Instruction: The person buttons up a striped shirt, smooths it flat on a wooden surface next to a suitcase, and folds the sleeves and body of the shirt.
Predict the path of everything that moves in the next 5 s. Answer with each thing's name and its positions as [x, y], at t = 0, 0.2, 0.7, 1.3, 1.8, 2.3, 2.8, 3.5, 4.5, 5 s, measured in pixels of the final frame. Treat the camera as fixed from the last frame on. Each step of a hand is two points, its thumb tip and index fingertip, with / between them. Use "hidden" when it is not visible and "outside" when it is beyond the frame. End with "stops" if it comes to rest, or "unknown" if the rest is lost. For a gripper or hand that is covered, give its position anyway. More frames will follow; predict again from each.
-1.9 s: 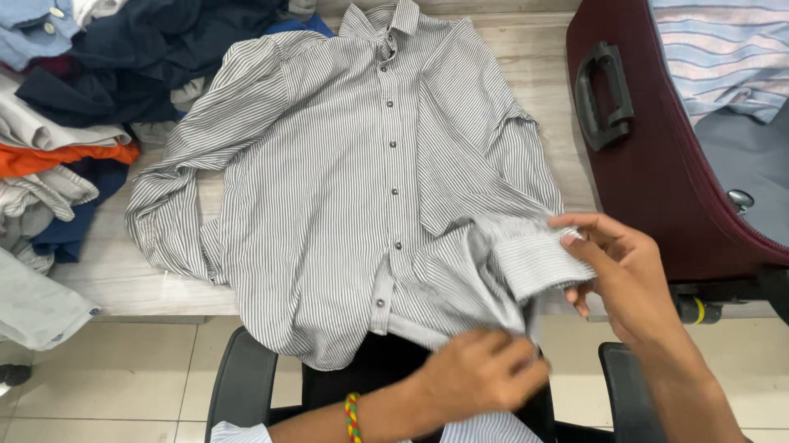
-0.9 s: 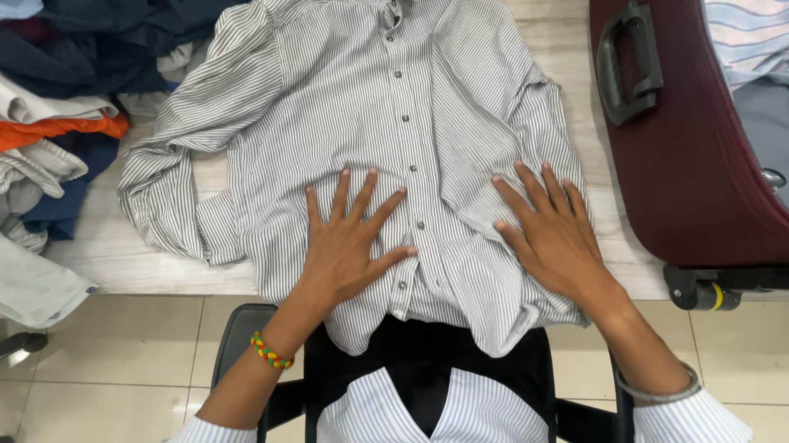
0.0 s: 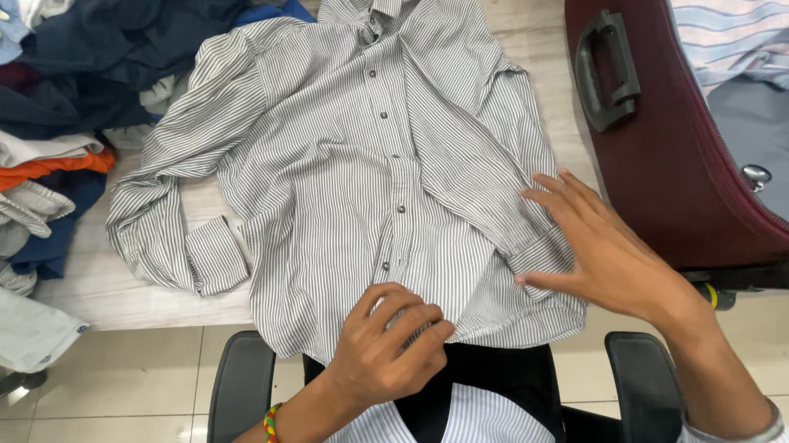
grey and white striped button-up shirt: [366, 166] [365, 167] [358, 166] [365, 161] [375, 170] [377, 180] [379, 177] [384, 181] stops
left hand: [438, 335]/[444, 325] [431, 354]/[435, 336] [441, 368]/[436, 356] [395, 250]/[366, 183] [409, 315]/[404, 286] [429, 289]/[426, 277] [437, 288]/[434, 274] [436, 286]/[433, 267] [437, 285]/[436, 259] [434, 284]/[434, 266]
right hand: [518, 285]/[527, 193] [520, 316]/[519, 238] [541, 264]/[545, 245] [474, 257]/[469, 201] [510, 278]/[514, 237] [456, 291]/[461, 273] [465, 283]/[462, 274] [465, 287]/[453, 280] [452, 298]/[446, 280] [448, 293]/[452, 277]

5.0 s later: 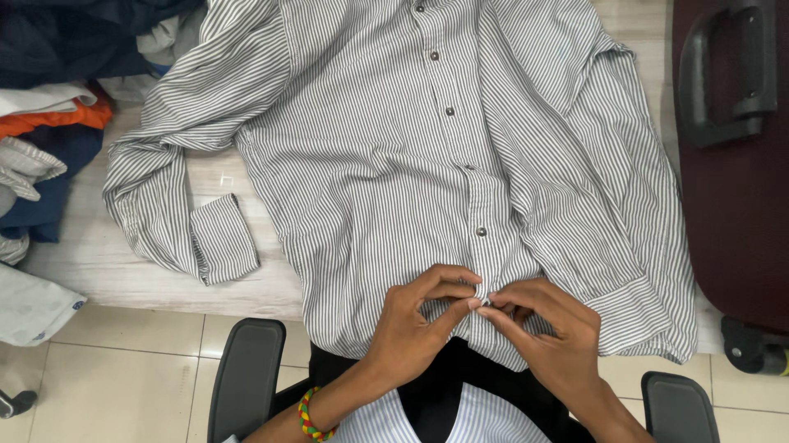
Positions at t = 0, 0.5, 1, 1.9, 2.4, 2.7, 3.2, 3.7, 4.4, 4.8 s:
left hand: [474, 304]/[474, 280] [473, 302]/[454, 260] [473, 300]/[445, 260] [471, 298]/[443, 265] [474, 309]/[453, 266] [474, 310]/[457, 264] [474, 312]/[469, 292] [471, 313]/[467, 298] [473, 315]/[473, 307] [481, 324]/[478, 312]
right hand: [486, 312]/[494, 295] [488, 314]/[491, 295] [488, 312]/[491, 295] [487, 315]/[491, 299] [484, 317]/[498, 299] [492, 317]/[500, 300] [490, 317]/[493, 298] [485, 319]/[489, 303] [493, 315]/[491, 298] [489, 318]/[488, 313]

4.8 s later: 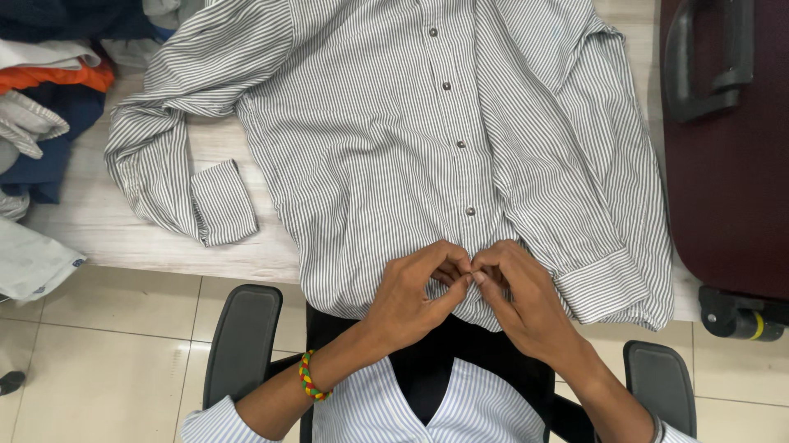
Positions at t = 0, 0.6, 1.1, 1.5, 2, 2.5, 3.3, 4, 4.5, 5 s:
grey and white striped button-up shirt: [422, 146] [421, 147] [421, 145] [417, 139] [403, 146] [405, 129] [391, 131] [397, 110] [403, 123] [392, 96]
left hand: [469, 279]/[466, 267] [467, 277]/[465, 267] [466, 282]/[462, 269] [435, 332]/[453, 293] [361, 224]/[368, 195] [377, 278]/[370, 216] outside [19, 203]/[33, 172] outside outside
right hand: [477, 277]/[475, 271] [481, 279]/[484, 269] [485, 279]/[486, 257] [456, 330]/[462, 260] [536, 224]/[516, 221] [453, 294]/[440, 232] [354, 3]/outside outside outside outside

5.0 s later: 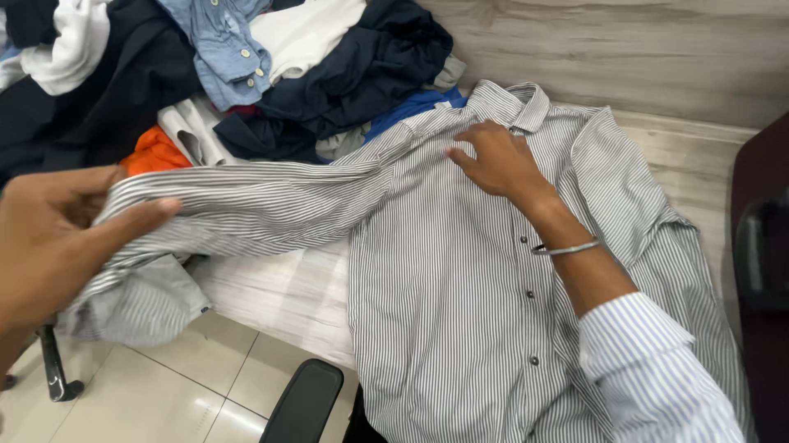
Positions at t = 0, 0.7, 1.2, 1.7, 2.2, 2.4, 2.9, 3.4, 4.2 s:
grey and white striped button-up shirt: [491, 246] [512, 280] [513, 280] [508, 287] [503, 287] [500, 286] [501, 283] [506, 282] [514, 276]
left hand: [167, 217]/[155, 223] [413, 149]/[447, 144] [397, 101]/[405, 100] [443, 186]/[440, 171] [431, 209]/[435, 178] [470, 233]/[473, 197] [471, 237]/[459, 192] [624, 293]/[645, 265] [638, 267]/[643, 259]
right hand: [443, 150]/[453, 137] [623, 380]/[624, 281] [661, 349]/[681, 327] [635, 351]/[674, 336] [719, 281]/[705, 279] [699, 286]/[698, 281] [704, 297]/[709, 282] [685, 298]/[735, 293] [662, 288]/[697, 268]

